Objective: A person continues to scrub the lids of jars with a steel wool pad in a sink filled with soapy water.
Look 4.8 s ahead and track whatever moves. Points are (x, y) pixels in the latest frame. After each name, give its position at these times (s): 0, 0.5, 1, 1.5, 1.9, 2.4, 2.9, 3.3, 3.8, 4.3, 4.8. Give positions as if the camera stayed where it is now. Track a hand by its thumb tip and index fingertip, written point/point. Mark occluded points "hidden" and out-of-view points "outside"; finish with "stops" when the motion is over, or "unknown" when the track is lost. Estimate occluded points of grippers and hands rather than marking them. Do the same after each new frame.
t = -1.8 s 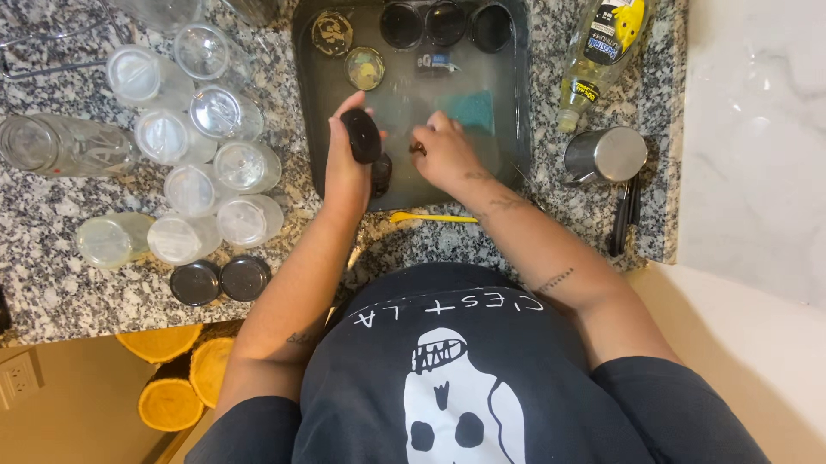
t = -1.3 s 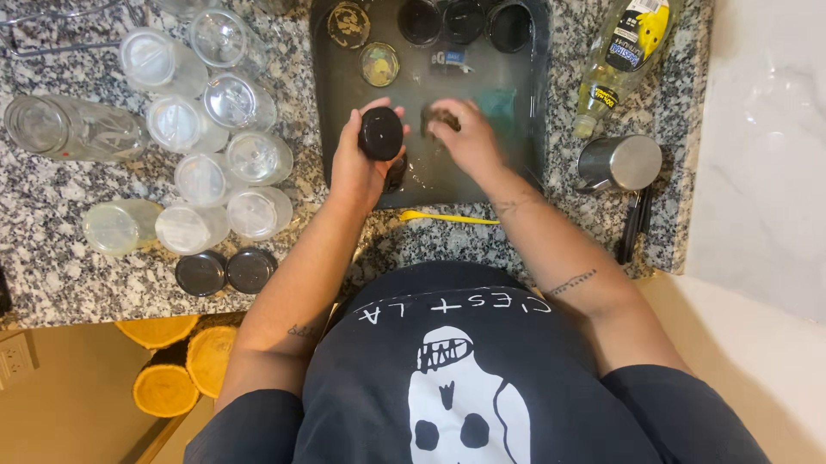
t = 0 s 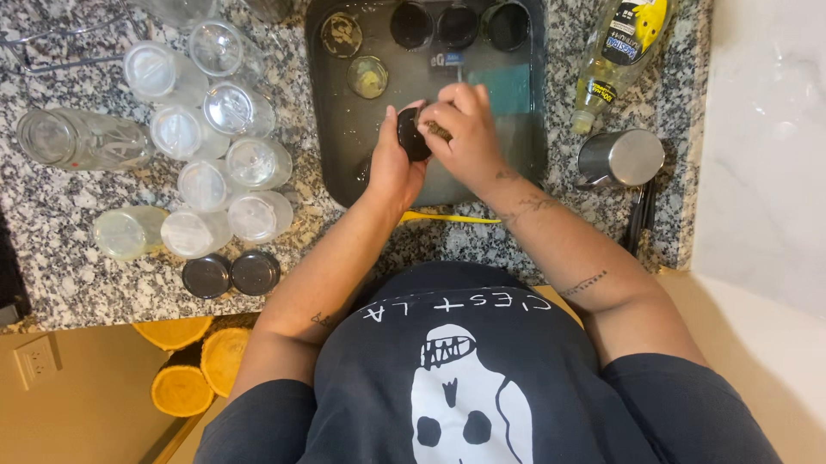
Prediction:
steel wool pad: (436, 130) (433, 131) (416, 124) (415, 141) (422, 124) (425, 130) (443, 127) (439, 132) (464, 126) (439, 135) (495, 126)
black jar lid: (413, 134) (411, 132) (396, 122) (399, 126) (400, 128) (397, 132) (413, 137) (405, 140) (394, 143) (395, 136) (435, 149)
left hand: (390, 111)/(422, 104) (387, 109)/(417, 103) (372, 95)/(405, 91) (378, 106)/(410, 97) (380, 113)/(403, 96) (368, 116)/(397, 100) (377, 111)/(420, 102) (373, 114)/(424, 109) (359, 113)/(399, 111) (369, 100)/(398, 117) (451, 117)/(438, 123)
right hand: (420, 124)/(425, 122) (422, 126)/(421, 125) (407, 118)/(405, 117) (401, 134)/(404, 136) (401, 121)/(407, 116) (405, 124)/(407, 122) (423, 122)/(421, 112) (417, 129)/(414, 125) (450, 117)/(453, 104) (425, 127)/(415, 113) (491, 119)/(485, 107)

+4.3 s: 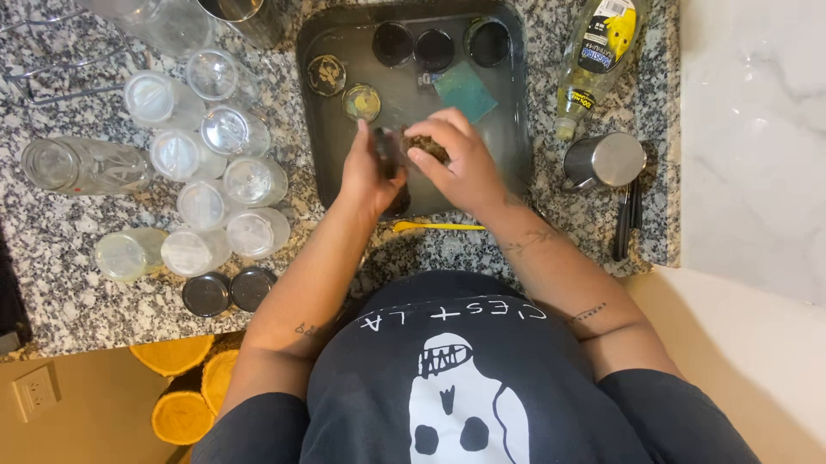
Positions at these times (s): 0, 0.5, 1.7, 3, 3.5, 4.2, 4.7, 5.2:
steel wool pad: (427, 148) (480, 137) (477, 153) (482, 157) (467, 157) (432, 183) (429, 176) hidden
black jar lid: (386, 152) (425, 162) (403, 126) hidden (413, 147) (415, 163) (412, 162) (408, 161)
left hand: (359, 119)/(387, 133) (438, 131)/(427, 138) (379, 86)/(414, 98) (461, 140)/(454, 116) (403, 117)/(418, 118) (424, 132)/(413, 144) (418, 132)/(414, 147) (412, 126)/(407, 151)
right hand: (413, 142)/(403, 129) (476, 131)/(470, 120) (465, 153)/(462, 137) (475, 156)/(467, 140) (462, 156)/(450, 139) (427, 195)/(417, 176) (430, 189)/(419, 175) (430, 176)/(422, 172)

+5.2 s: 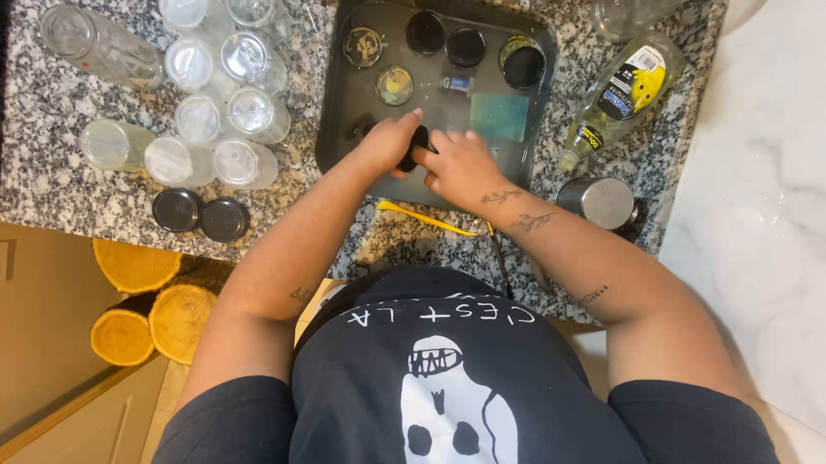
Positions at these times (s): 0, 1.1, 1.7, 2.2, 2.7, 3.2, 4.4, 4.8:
steel wool pad: hidden (474, 157) (489, 150) (504, 153) (481, 156) (481, 157) (472, 179) (464, 188)
black jar lid: (413, 147) (428, 134) (440, 136) (434, 152) (418, 127) (413, 134) (387, 146) (359, 172)
left hand: (425, 113)/(415, 139) (414, 93)/(461, 120) (438, 128)/(453, 115) (441, 170)/(435, 139) (401, 93)/(446, 118) (418, 161)/(420, 115) (401, 162)/(393, 122) (381, 189)/(363, 146)
right hand: (429, 167)/(423, 161) (465, 156)/(466, 135) (482, 151)/(485, 129) (495, 153)/(502, 132) (468, 157)/(470, 135) (469, 159)/(470, 138) (460, 185)/(459, 163) (455, 197)/(453, 174)

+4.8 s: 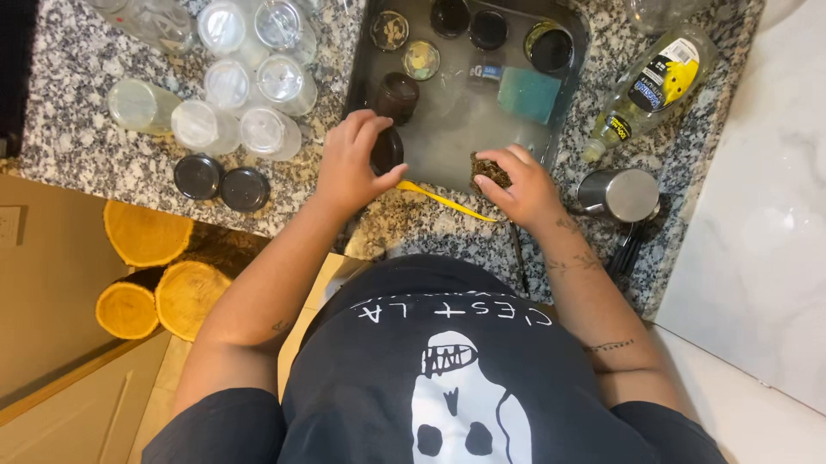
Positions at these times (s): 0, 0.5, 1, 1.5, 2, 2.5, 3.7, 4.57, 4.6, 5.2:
steel wool pad: (489, 173) (484, 176) (456, 172) (499, 152) (517, 156) (523, 141) (473, 142) (440, 95) (434, 92) (462, 91)
black jar lid: (385, 150) (336, 180) (298, 193) (298, 185) stops
black jar lid with label residue: (488, 30) (488, 30) (488, 30) (488, 30) (488, 30) (471, 41) (423, 74) (430, 102) (427, 101) (448, 94)
left hand: (404, 169)/(390, 123) (365, 195)/(337, 149) (324, 213)/(302, 169) (393, 169)/(389, 152) (471, 76)/(478, 42) (469, 73)/(469, 47) (405, 44)/(441, 45) (422, 80)/(448, 76) (419, 80)/(445, 76) (435, 68)/(460, 66)
right hand: (480, 181)/(479, 158) (472, 183)/(470, 159) (443, 175)/(442, 152) (491, 153)/(497, 130) (509, 156)/(514, 136) (512, 141)/(516, 121) (471, 165)/(466, 156) (434, 107)/(429, 94) (430, 110)/(424, 98) (459, 76)/(460, 70)

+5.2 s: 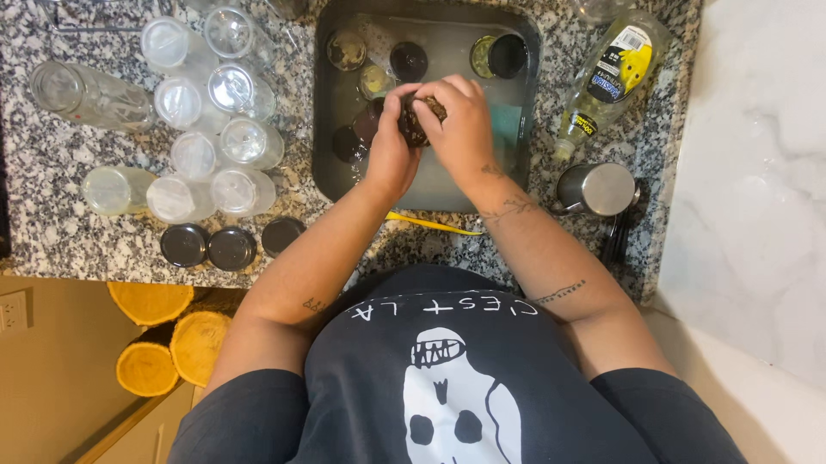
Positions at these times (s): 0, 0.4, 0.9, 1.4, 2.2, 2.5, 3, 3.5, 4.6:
steel wool pad: (425, 116) (405, 136) (403, 137) hidden hidden hidden hidden (412, 134) hidden
black jar lid with label residue: (412, 120) (399, 134) (399, 140) (396, 132) (386, 129) (390, 129) (392, 136) (399, 141) (388, 150)
left hand: (394, 97)/(419, 91) (392, 103)/(412, 110) (388, 108)/(405, 118) (388, 102)/(418, 103) (370, 102)/(400, 110) (373, 106)/(401, 109) (373, 112)/(402, 117) (372, 120)/(402, 112) (369, 135)/(394, 125)
right hand: (418, 103)/(419, 97) (399, 133)/(399, 138) (400, 133)/(398, 131) (394, 138)/(394, 143) (390, 135)/(387, 141) (396, 127)/(394, 132) (394, 131)/(398, 141) (403, 125)/(399, 127) (382, 134)/(388, 134)

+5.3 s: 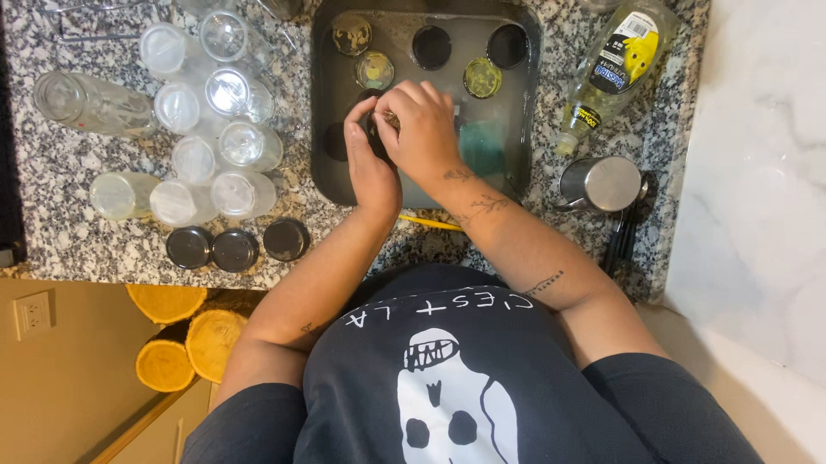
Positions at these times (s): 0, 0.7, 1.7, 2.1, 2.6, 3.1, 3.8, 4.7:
steel wool pad: (390, 122) (389, 123) (395, 109) (373, 136) (384, 133) (398, 131) (405, 135) (401, 147)
black jar lid with label residue: (381, 135) (379, 136) (375, 123) (365, 125) (377, 137) (386, 137) stops
left hand: (351, 128)/(375, 106) (351, 130)/(370, 106) (351, 126)/(364, 95) (338, 111)/(370, 91) (351, 119)/(376, 102) (358, 121)/(385, 104) (362, 127)/(384, 111) (361, 128)/(379, 114)
right hand: (379, 115)/(384, 118) (382, 116)/(387, 122) (382, 104)/(384, 96) (362, 140)/(366, 142) (371, 125)/(374, 125) (383, 126)/(385, 126) (392, 131)/(395, 133) (391, 144)/(395, 151)

